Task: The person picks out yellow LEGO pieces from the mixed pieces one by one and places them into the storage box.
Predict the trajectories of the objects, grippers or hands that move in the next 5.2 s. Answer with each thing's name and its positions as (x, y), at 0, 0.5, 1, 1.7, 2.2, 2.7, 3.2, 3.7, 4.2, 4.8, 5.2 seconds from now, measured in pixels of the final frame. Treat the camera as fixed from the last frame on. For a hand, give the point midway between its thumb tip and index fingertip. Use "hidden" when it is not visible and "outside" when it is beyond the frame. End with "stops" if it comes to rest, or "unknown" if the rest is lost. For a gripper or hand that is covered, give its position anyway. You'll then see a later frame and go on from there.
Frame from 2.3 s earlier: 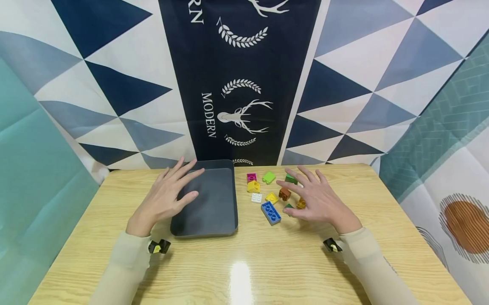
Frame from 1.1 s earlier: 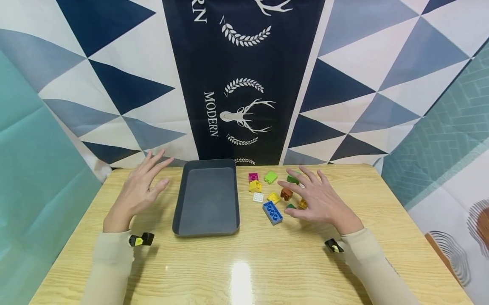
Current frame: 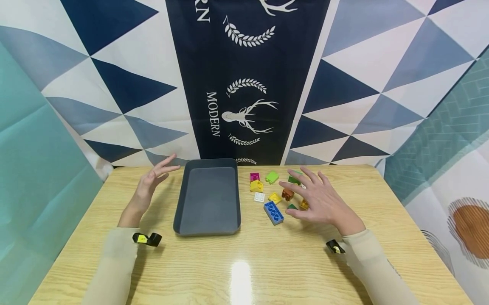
left hand: (177, 168) (183, 173) (186, 177) (185, 179) (185, 179) (186, 181) (187, 182) (190, 184) (192, 190) stops

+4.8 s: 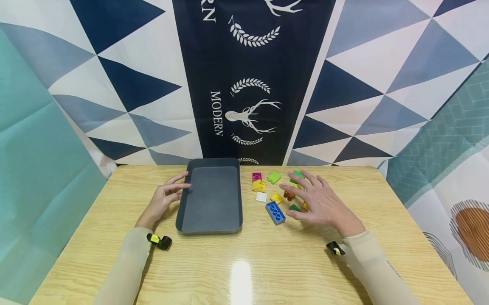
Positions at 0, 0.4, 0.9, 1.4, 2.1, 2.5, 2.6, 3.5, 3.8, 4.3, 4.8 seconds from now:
right hand: (292, 199) (294, 197) (300, 183) (308, 185) (314, 200) (311, 204) (311, 204) (311, 212) (312, 213) (313, 213) (314, 208)

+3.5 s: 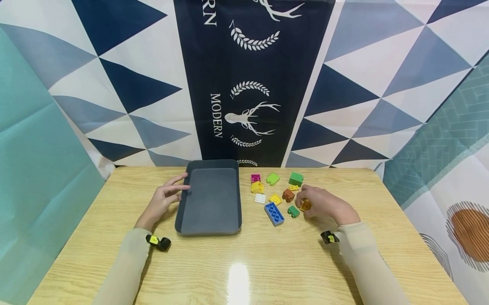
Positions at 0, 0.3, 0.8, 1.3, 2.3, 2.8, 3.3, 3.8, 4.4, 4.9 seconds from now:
yellow square LEGO brick: (306, 205) (305, 205) (306, 205) (307, 202) (302, 185) (300, 187) (295, 186) (293, 181) (288, 181) (279, 181)
right hand: (310, 213) (311, 214) (311, 215) (313, 210) (306, 189) (304, 190) (298, 190) (296, 184) (291, 184) (281, 184)

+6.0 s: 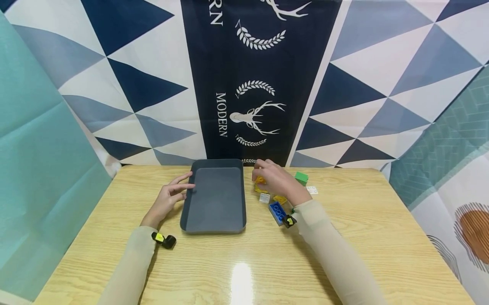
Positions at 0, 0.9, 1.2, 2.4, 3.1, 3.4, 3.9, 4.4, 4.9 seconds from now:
yellow square LEGO brick: (260, 180) (238, 184) (235, 186) (230, 204) (229, 210) stops
right hand: (263, 184) (242, 188) (239, 191) (237, 212) (237, 218) (236, 218) (235, 218) (235, 218) (231, 217)

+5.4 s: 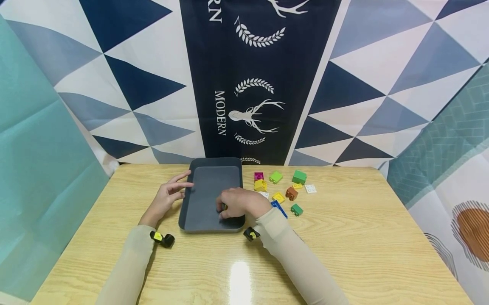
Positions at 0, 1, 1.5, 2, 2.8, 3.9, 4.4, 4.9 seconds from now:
right hand: (228, 216) (226, 216) (226, 211) (226, 205) (230, 199) (248, 191) (262, 187) (273, 185)

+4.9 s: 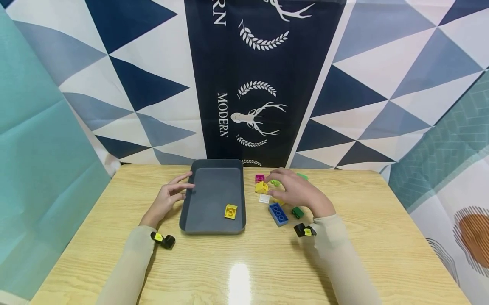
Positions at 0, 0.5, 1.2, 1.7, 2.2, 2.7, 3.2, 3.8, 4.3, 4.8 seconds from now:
right hand: (274, 188) (278, 187) (283, 192) (284, 197) (284, 202) (282, 202) (283, 203) (283, 207) stops

